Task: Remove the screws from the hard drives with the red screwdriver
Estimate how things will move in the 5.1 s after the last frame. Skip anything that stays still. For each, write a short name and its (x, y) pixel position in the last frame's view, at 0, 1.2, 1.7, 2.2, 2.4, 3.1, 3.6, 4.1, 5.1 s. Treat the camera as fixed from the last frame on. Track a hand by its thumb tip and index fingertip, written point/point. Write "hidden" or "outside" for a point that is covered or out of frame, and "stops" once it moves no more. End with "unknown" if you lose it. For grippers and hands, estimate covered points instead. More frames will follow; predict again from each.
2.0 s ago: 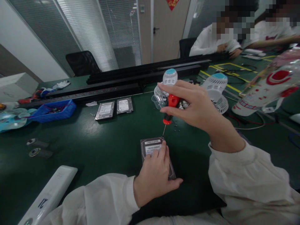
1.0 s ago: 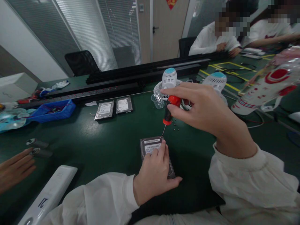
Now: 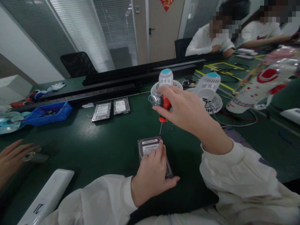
right hand: (156, 107)/(157, 92) (159, 103)/(169, 105) (159, 108)/(156, 94) (161, 106)/(156, 88) (162, 106)/(155, 87) (163, 103)/(154, 85) (161, 107)/(153, 89) (163, 105)/(155, 89) (162, 104)/(161, 97)

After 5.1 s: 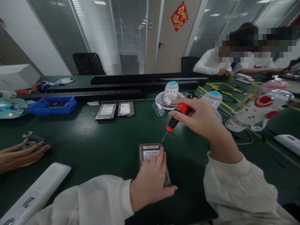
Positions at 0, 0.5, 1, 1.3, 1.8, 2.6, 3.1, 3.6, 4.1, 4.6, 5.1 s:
right hand: (171, 112)/(169, 106) (174, 115)/(170, 109) (172, 114)/(166, 107) (175, 111)/(166, 103) (176, 113)/(163, 105) (166, 116)/(163, 103) (168, 116)/(163, 102) (171, 114)/(166, 105) (172, 114)/(169, 106) (175, 116)/(171, 107) (170, 115)/(162, 100)

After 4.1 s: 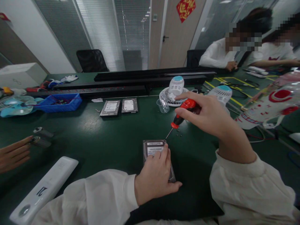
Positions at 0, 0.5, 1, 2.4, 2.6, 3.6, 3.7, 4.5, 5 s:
right hand: (177, 110)/(175, 101) (181, 112)/(177, 103) (175, 111)/(168, 96) (180, 108)/(167, 94) (175, 109)/(174, 79) (172, 115)/(170, 93) (174, 115)/(168, 98) (179, 110)/(170, 97) (178, 109)/(171, 94)

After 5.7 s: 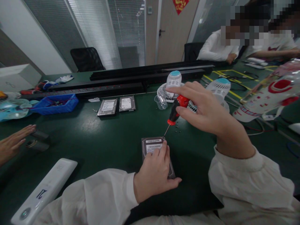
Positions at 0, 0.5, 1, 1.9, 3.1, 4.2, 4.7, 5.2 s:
right hand: (174, 107)/(166, 89) (174, 105)/(168, 89) (174, 107)/(168, 90) (169, 108)/(171, 98) (169, 106)/(168, 98) (170, 108)/(168, 82) (168, 104)/(164, 88) (170, 103)/(170, 94)

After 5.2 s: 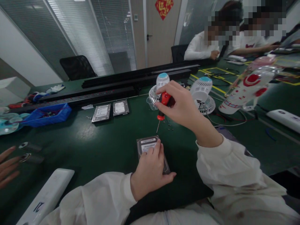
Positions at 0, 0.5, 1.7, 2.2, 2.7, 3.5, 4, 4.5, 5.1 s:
red and black screwdriver: (162, 111) (176, 134) (169, 154) stops
left hand: (174, 172)/(162, 144) (175, 173)/(166, 151) (176, 177)/(168, 176) stops
right hand: (157, 103)/(156, 96) (178, 137)/(180, 137) (156, 134)/(158, 135) (157, 135)/(158, 136) (158, 135)/(157, 136) (158, 135)/(157, 138) (159, 135)/(158, 136) (157, 134)/(159, 137) (156, 137)/(157, 136)

